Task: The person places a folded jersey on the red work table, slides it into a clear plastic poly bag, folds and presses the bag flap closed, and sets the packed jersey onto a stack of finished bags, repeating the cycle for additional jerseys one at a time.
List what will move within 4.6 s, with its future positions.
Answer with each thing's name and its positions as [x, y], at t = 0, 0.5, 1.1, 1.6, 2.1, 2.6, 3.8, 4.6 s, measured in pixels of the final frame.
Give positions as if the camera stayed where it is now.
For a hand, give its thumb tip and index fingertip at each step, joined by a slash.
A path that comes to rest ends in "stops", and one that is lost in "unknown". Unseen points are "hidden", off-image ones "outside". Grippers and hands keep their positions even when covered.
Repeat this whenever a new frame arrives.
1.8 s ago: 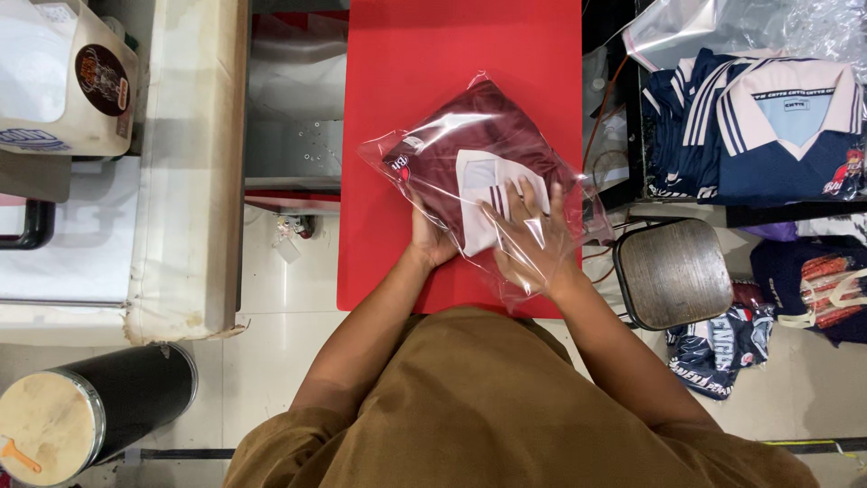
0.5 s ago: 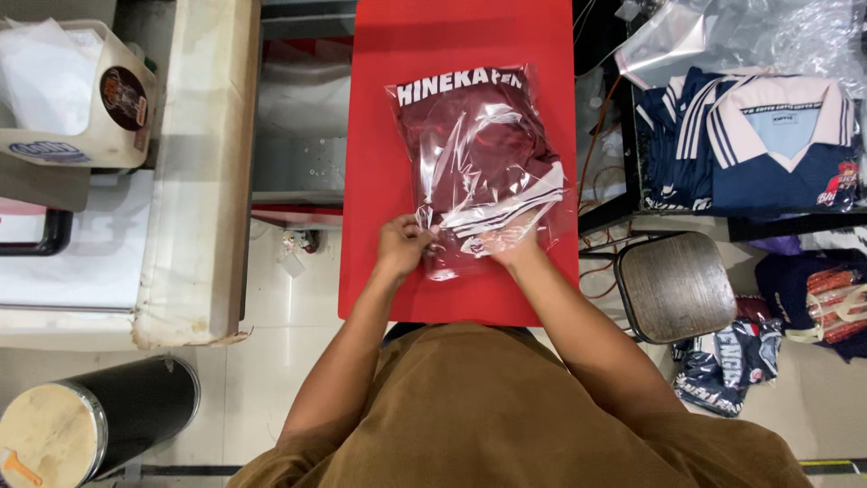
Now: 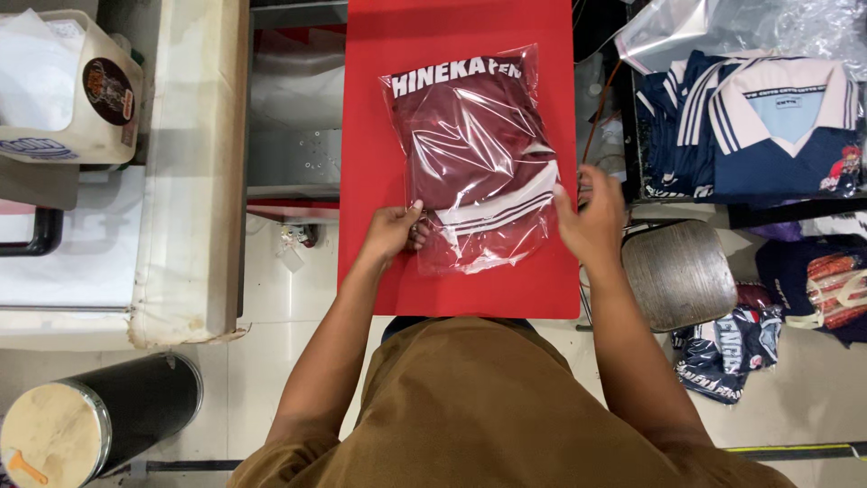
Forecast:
maroon jersey with pale collar: [471, 145] [495, 199] [474, 130] [475, 129] [471, 128] [472, 127] [471, 131] [469, 122]
clear plastic poly bag: [471, 160] [498, 197] [476, 148] [476, 145] [473, 142] [474, 141] [471, 148] [469, 122]
left hand: [420, 200]/[423, 220] [383, 134]/[387, 161] [416, 189]/[417, 200] [414, 227]/[414, 234] [406, 234]/[411, 239] [408, 233]/[412, 235] [403, 251]/[413, 232] [402, 168]/[394, 179]
right hand: [555, 190]/[571, 176] [635, 141]/[669, 112] [547, 195]/[556, 179] [544, 218]/[564, 191] [416, 252]/[411, 236] [415, 248]/[412, 223] [569, 231]/[560, 219] [546, 162]/[556, 167]

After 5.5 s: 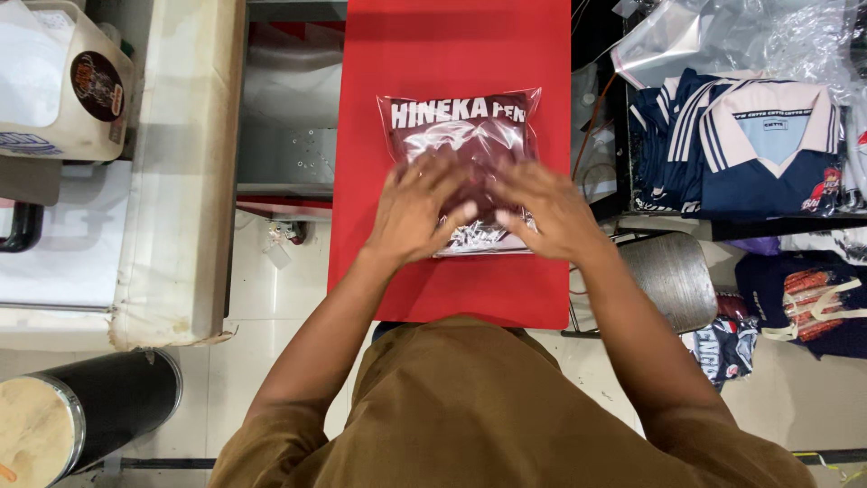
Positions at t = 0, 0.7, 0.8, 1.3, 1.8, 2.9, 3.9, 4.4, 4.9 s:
maroon jersey with pale collar: [461, 171] [461, 173] [461, 172] [462, 173] [462, 174] [472, 185] outside [833, 133] [829, 133]
clear plastic poly bag: [461, 171] [461, 173] [461, 173] [462, 173] [462, 174] [472, 184] outside [832, 133] [829, 133]
left hand: [466, 209]/[463, 172] [462, 173]/[453, 132] [461, 171]/[453, 132] [461, 171]/[454, 134] [461, 168]/[454, 131] [447, 225]/[463, 210] [800, 190]/[795, 144] [694, 218]/[725, 191] [733, 241]/[741, 227]
right hand: [505, 215]/[499, 182] [470, 177]/[481, 135] [470, 177]/[481, 135] [468, 175]/[480, 135] [469, 174]/[480, 133] [543, 246]/[561, 215] outside [816, 163]/[814, 178] [746, 205]/[760, 214]

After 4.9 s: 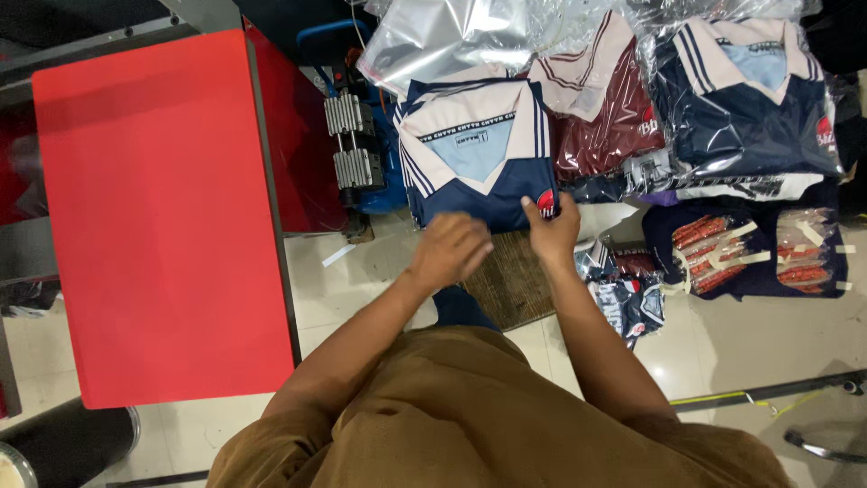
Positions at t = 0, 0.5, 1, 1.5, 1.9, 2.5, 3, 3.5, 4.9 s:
navy jersey with pale collar: [478, 156] [481, 159] [478, 164] [469, 198] [401, 216] [189, 239] [136, 259] [170, 247] [146, 251]
left hand: [490, 247]/[489, 234] [467, 220]/[467, 216] [463, 222]/[457, 211] [423, 238]/[413, 219] [353, 230]/[334, 212] [129, 197]/[57, 141] [168, 305]/[111, 269] [165, 301]/[164, 302] [403, 72]/[397, 76]
right hand: [524, 197]/[540, 204] [544, 211]/[567, 204] [574, 211]/[515, 210] [523, 176]/[523, 155] [521, 217]/[483, 182] [237, 277]/[239, 263] [225, 270]/[235, 217] [275, 274]/[271, 277] [440, 91]/[447, 83]

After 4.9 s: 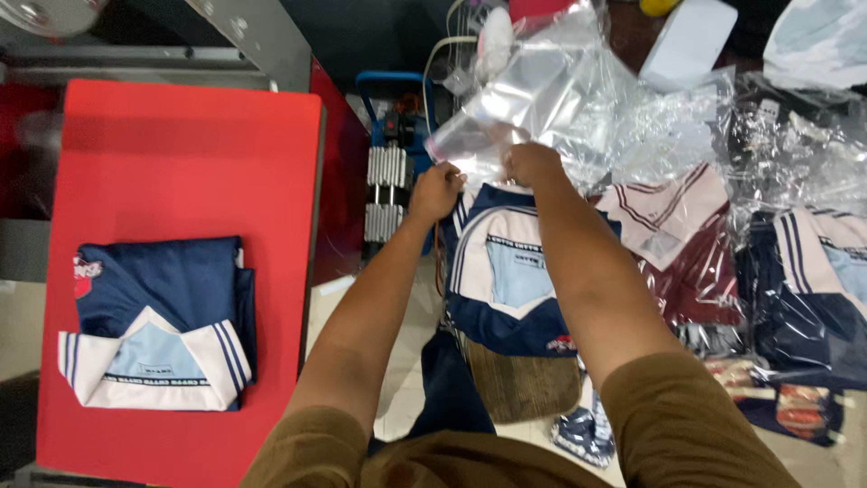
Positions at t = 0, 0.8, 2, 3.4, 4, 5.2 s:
navy jersey with pale collar: [158, 323] [158, 323] [158, 323] [158, 323] [201, 304] [193, 347]
clear plastic poly bag: [508, 115] [493, 125] outside outside [104, 275] [98, 286]
left hand: [473, 167]/[463, 166] [502, 161]/[494, 160] outside outside [128, 374]/[102, 355] [134, 411]/[121, 391]
right hand: [499, 181]/[507, 174] [513, 156]/[516, 147] outside [145, 428]/[151, 428] [278, 317]/[312, 301] [233, 400]/[226, 351]

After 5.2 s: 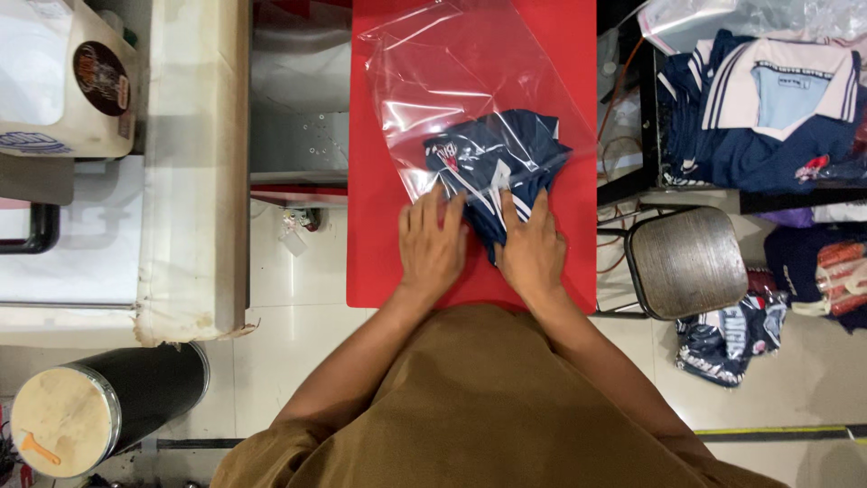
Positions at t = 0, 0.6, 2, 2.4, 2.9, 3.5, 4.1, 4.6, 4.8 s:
navy jersey with pale collar: [497, 176] [548, 257] [517, 190] [556, 148] [495, 121] [494, 141] stops
clear plastic poly bag: [461, 92] [463, 84] [486, 144] [548, 142] [500, 141] [498, 165] stops
left hand: [461, 229]/[462, 202] [440, 172]/[452, 141] [537, 253]/[581, 226] [543, 308]/[526, 230] [442, 152]/[508, 157] [412, 167]/[474, 152] [413, 162]/[485, 161] [418, 163]/[485, 156] [422, 165]/[479, 158]
right hand: [500, 248]/[507, 192] [614, 303]/[587, 250] [565, 248]/[569, 214] [566, 233]/[592, 204] [524, 183]/[540, 136] [519, 212]/[529, 193] [478, 225]/[480, 194] [465, 203]/[458, 176] [467, 202]/[454, 162]

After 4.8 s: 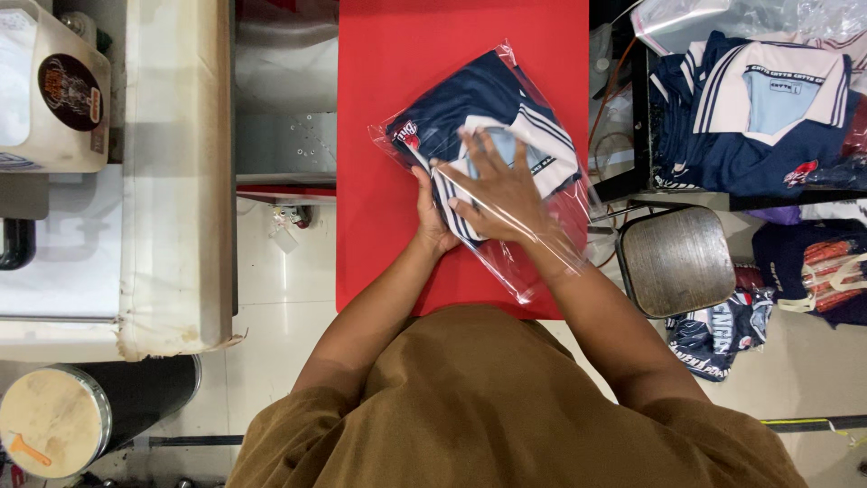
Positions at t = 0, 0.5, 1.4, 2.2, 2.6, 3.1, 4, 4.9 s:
navy jersey with pale collar: [482, 145] [498, 94] [476, 113] [478, 119] [476, 112] [477, 121] [474, 106] [473, 110]
clear plastic poly bag: [490, 165] [502, 119] [480, 145] [480, 147] [478, 143] [479, 151] [474, 106] [471, 110]
left hand: [412, 168]/[470, 160] [464, 141]/[458, 90] [410, 232]/[415, 238] [407, 238]/[412, 239] [401, 237]/[407, 236] [389, 246]/[392, 240] [398, 149]/[407, 168] [481, 117]/[466, 70]
right hand: [457, 206]/[444, 165] [538, 153]/[506, 125] [421, 254]/[417, 236] [416, 250]/[414, 232] [411, 251]/[408, 244] [708, 326]/[704, 326] [567, 132]/[559, 147] [487, 118]/[499, 66]

